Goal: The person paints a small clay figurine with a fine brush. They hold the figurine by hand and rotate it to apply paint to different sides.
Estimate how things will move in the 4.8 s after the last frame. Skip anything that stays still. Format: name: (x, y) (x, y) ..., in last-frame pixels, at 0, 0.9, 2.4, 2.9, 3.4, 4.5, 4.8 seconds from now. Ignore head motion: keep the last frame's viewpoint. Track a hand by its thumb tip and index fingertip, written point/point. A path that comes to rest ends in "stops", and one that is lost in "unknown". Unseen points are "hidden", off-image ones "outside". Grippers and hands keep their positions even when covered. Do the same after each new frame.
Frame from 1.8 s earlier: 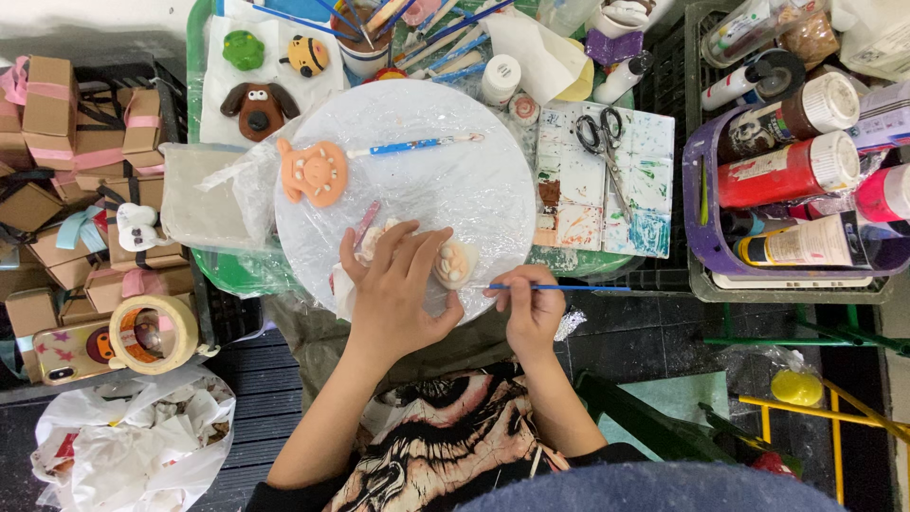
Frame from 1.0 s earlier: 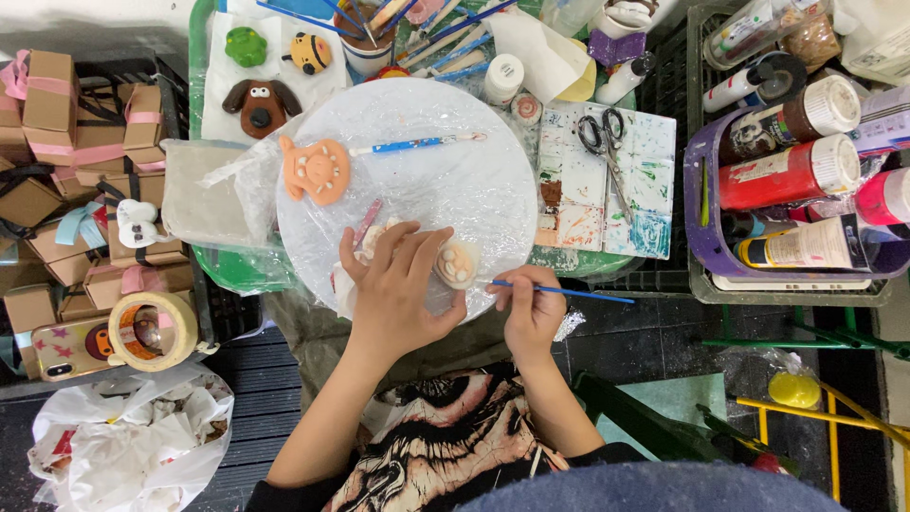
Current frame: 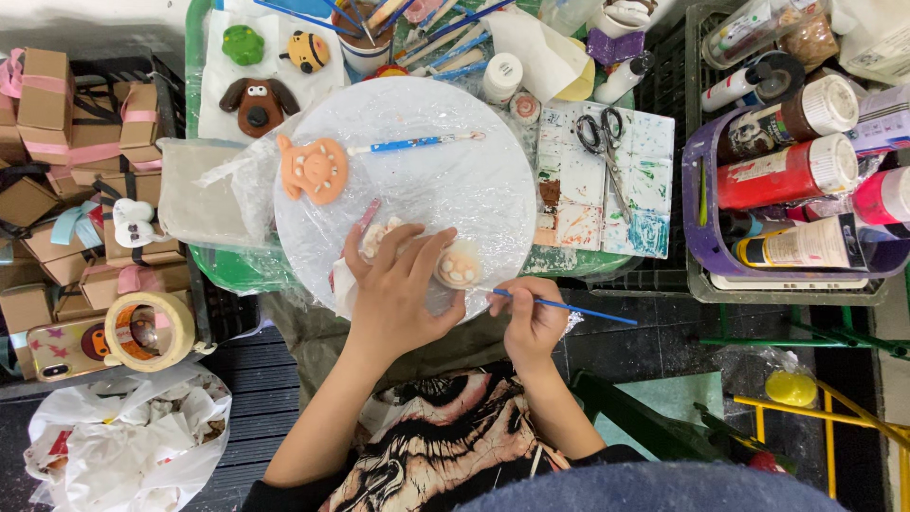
thin blue paintbrush: (555, 304) (556, 323) (576, 302) (570, 286) (583, 288) (581, 314) (557, 340)
left hand: (460, 290)/(448, 234) (466, 294)/(449, 239) (469, 294)/(448, 241) (468, 294)/(449, 241) (462, 300)/(454, 243) (462, 313)/(468, 245) (475, 298)/(448, 233)
right hand: (521, 292)/(516, 288) (518, 302)/(510, 298) (550, 291)/(536, 285) (545, 274)/(531, 277) (563, 276)/(547, 278) (552, 293)/(552, 287) (519, 320)/(526, 312)

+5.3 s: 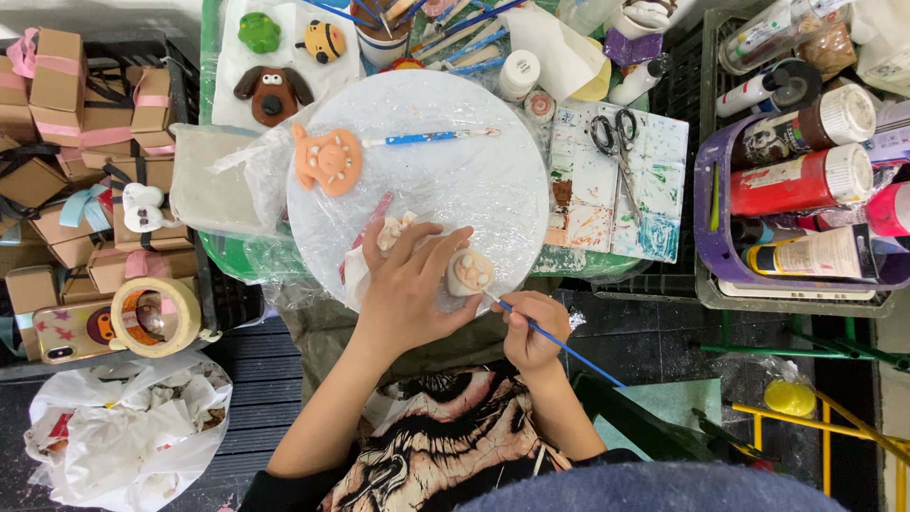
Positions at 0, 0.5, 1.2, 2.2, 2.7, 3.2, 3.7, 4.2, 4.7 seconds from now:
thin blue paintbrush: (553, 338) (559, 337) (555, 332) (646, 287) (639, 269) (631, 263) (637, 243) (629, 248) (617, 244)
left hand: (476, 292)/(467, 231) (479, 293)/(463, 233) (464, 305)/(462, 240) (458, 293)/(455, 231) (460, 286)/(447, 239) (462, 283)/(428, 230) (457, 291)/(432, 230) stops
right hand: (512, 312)/(517, 303) (517, 308)/(518, 301) (514, 303)/(508, 300) (633, 262)/(630, 256) (618, 254)/(622, 256) (609, 249)/(610, 250) (614, 231)/(614, 238) (604, 232)/(608, 241) (595, 229)/(596, 234)

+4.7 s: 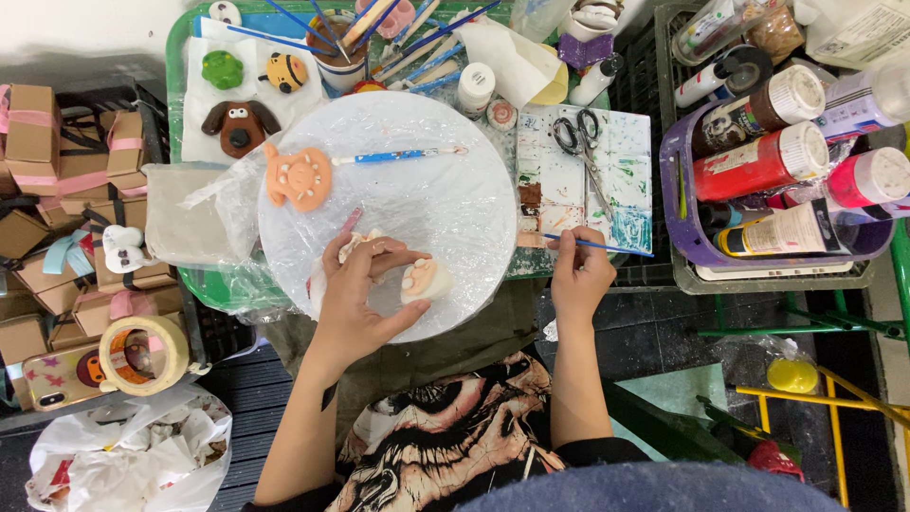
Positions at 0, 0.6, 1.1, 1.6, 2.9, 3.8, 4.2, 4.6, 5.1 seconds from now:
thin blue paintbrush: (589, 243) (587, 241) (604, 250) (596, 256) (621, 239) (527, 272) (531, 272) (532, 273) (543, 306)
left hand: (430, 304)/(402, 244) (431, 303)/(403, 245) (431, 302)/(402, 243) (430, 302)/(402, 246) (439, 309)/(406, 253) (434, 315)/(410, 265) stops
right hand: (566, 231)/(568, 235) (567, 230)/(566, 231) (580, 242)/(579, 241) (575, 243)/(571, 242) (592, 230)/(586, 232) (506, 266)/(502, 270) (509, 265)/(506, 270) (509, 268)/(505, 272) (510, 293)/(507, 289)

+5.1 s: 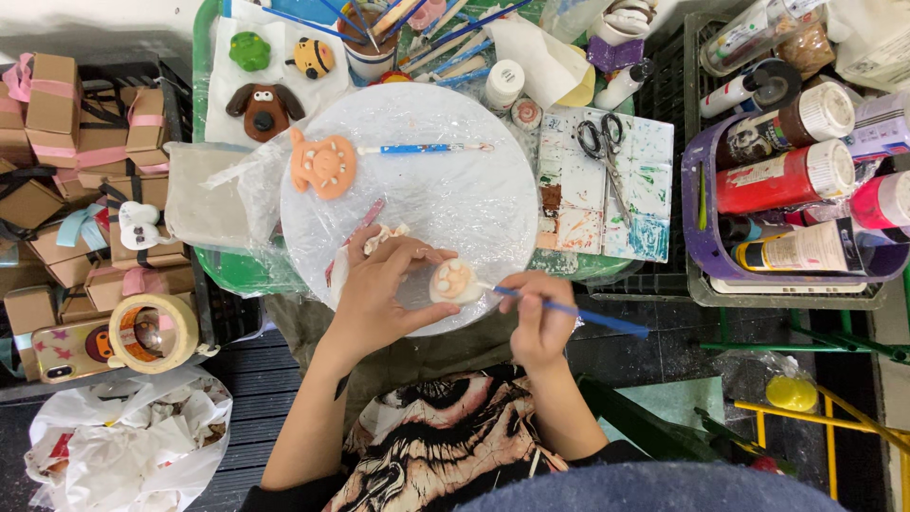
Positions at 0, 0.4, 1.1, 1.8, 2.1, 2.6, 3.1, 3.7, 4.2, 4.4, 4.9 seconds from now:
thin blue paintbrush: (563, 307) (560, 303) (566, 297) (566, 300) (558, 296) (562, 286) (554, 298) (555, 302) (541, 309) (555, 293) (552, 301)
left hand: (455, 312)/(433, 266) (455, 313)/(432, 267) (455, 313)/(436, 270) (457, 316)/(434, 271) (458, 305)/(442, 250) (450, 303)/(443, 248) (448, 302)/(446, 250) (442, 297)/(441, 245) stops
right hand: (531, 293)/(526, 289) (526, 292)/(520, 286) (534, 286)/(526, 284) (533, 289)/(525, 285) (527, 290)/(515, 288) (534, 273)/(524, 271) (524, 286)/(517, 283) (523, 293)/(514, 288) (508, 295)/(500, 294) (526, 282)/(516, 278) (520, 292)/(512, 287)

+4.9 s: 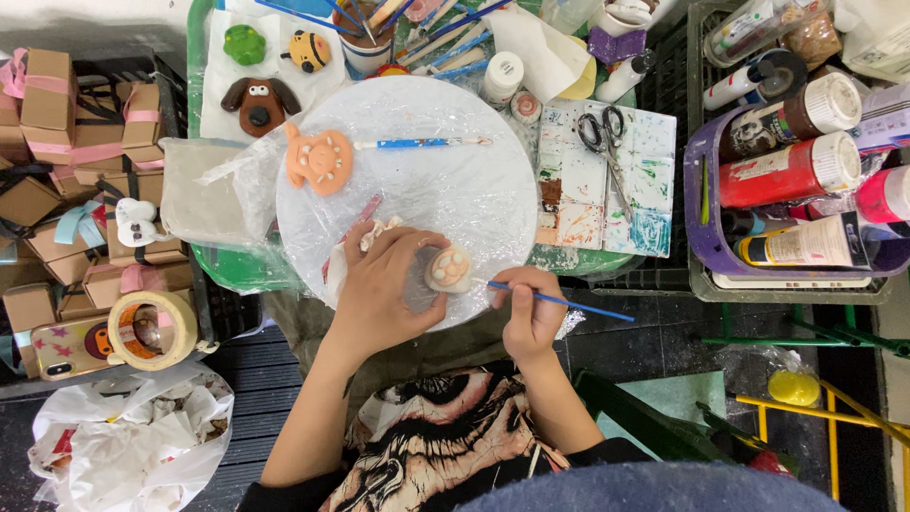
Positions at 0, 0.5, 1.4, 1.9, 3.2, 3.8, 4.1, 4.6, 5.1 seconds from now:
thin blue paintbrush: (552, 299) (553, 283) (563, 295) (548, 309) (561, 282) (567, 303) (565, 295) (606, 245) (624, 254)
left hand: (442, 293)/(435, 246) (441, 295)/(437, 244) (449, 294)/(437, 243) (452, 296)/(435, 243) (450, 294)/(439, 246) (461, 298)/(441, 242) stops
right hand: (519, 289)/(512, 285) (524, 271)/(514, 269) (533, 285)/(525, 282) (518, 296)/(511, 291) (534, 270)/(524, 268) (546, 291)/(538, 287) (538, 281)/(532, 280) (581, 232)/(579, 235) (600, 236)/(597, 238)

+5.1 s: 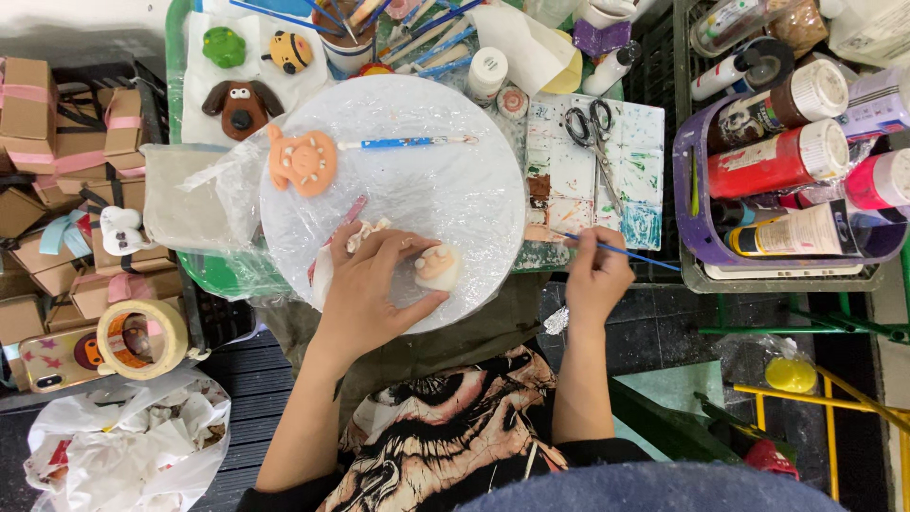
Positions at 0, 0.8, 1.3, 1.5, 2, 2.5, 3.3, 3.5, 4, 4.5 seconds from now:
thin blue paintbrush: (613, 249) (538, 257) (537, 251) (542, 249) (530, 260) (535, 253) (539, 249) (536, 250) (530, 255) (543, 249)
right hand: (588, 231)/(585, 233) (500, 255)/(492, 259) (501, 249)/(493, 252) (514, 246)/(504, 250) (495, 262)/(485, 266) (506, 254)/(495, 258) (516, 250)/(505, 254) (506, 251)/(498, 255) (499, 258)/(488, 262) (511, 251)/(500, 255)

